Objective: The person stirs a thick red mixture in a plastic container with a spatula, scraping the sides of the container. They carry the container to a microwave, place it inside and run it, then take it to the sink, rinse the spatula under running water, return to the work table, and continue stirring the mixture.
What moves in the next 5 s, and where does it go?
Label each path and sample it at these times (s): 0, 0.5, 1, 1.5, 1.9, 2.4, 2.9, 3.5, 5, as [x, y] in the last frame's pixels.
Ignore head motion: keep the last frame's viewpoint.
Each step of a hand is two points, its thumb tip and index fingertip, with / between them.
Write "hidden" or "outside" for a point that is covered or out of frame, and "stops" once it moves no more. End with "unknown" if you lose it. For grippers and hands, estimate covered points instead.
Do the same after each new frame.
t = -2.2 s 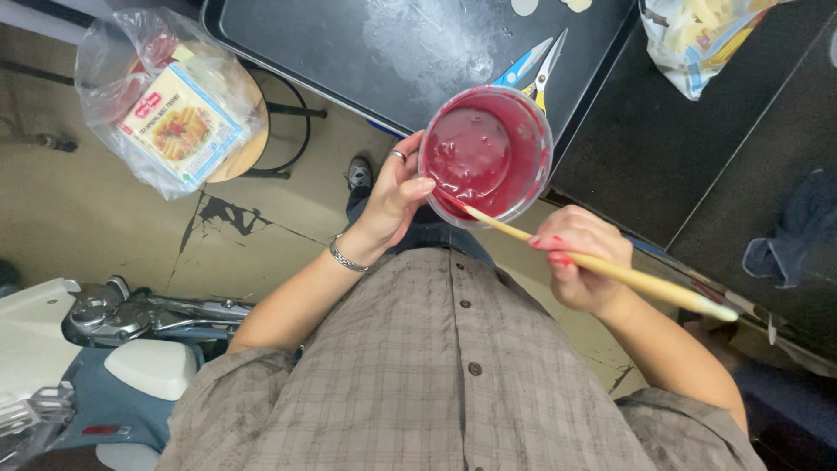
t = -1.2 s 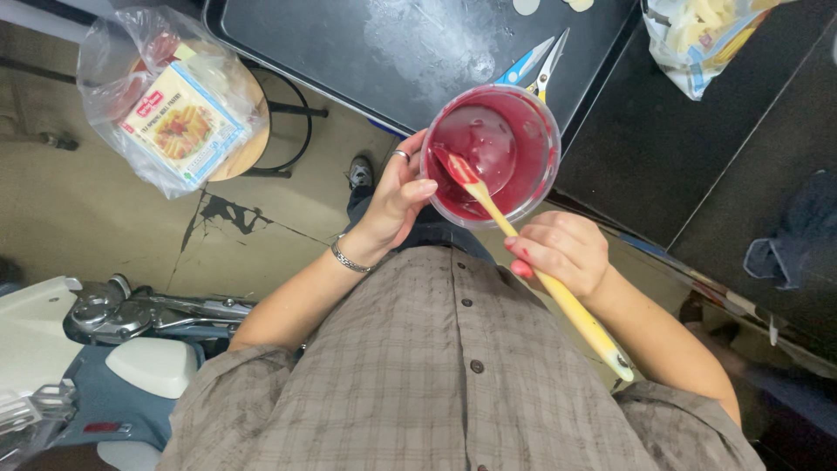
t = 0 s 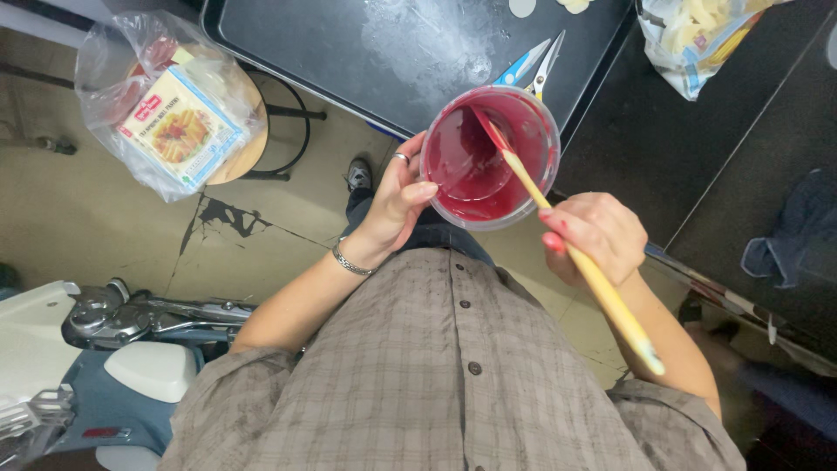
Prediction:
spatula with yellow handle: [568, 243] [548, 248] [567, 272] [645, 195] [560, 252] [558, 272] [626, 212] [534, 241] [562, 223]
right hand: [543, 223]/[553, 213] [520, 236]/[524, 222] [531, 254]/[530, 245] [646, 194]/[631, 184] [525, 251]/[537, 231] [511, 265]/[517, 248] [591, 209]/[578, 201] [508, 243]/[520, 225] [540, 214]/[550, 203]

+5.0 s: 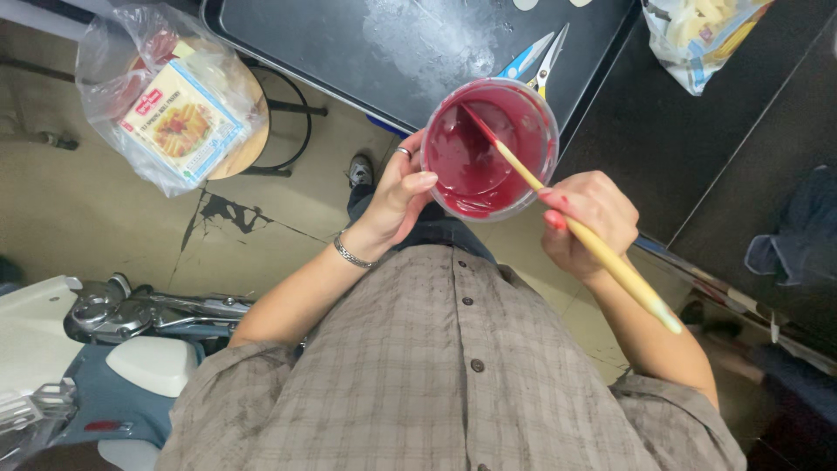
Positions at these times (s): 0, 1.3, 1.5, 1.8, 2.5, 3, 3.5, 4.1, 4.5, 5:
spatula with yellow handle: [568, 216] [597, 239] [639, 187] [589, 225] [608, 227] [610, 205] [530, 252] [584, 242] [641, 170] [553, 229]
right hand: [546, 206]/[555, 195] [558, 229]/[550, 217] [627, 189]/[608, 178] [554, 217]/[558, 203] [564, 224]/[556, 211] [583, 195]/[586, 177] [496, 252]/[507, 230] [542, 235]/[535, 221] [642, 165]/[618, 165] [524, 227]/[535, 210]

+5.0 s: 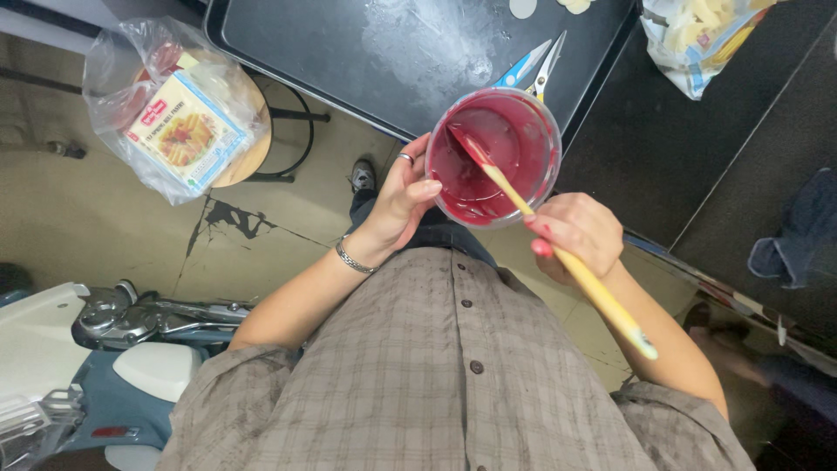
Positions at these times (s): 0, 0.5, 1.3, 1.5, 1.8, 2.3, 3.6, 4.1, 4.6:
spatula with yellow handle: [552, 239] [555, 260] [635, 164] [623, 206] [563, 248] [640, 202] [564, 263] [636, 171] [559, 237]
right hand: [522, 237]/[533, 221] [516, 254]/[517, 237] [646, 156]/[619, 158] [604, 199]/[596, 182] [528, 243]/[532, 226] [631, 206]/[615, 190] [521, 252]/[521, 238] [647, 166]/[620, 168] [527, 232]/[544, 215]

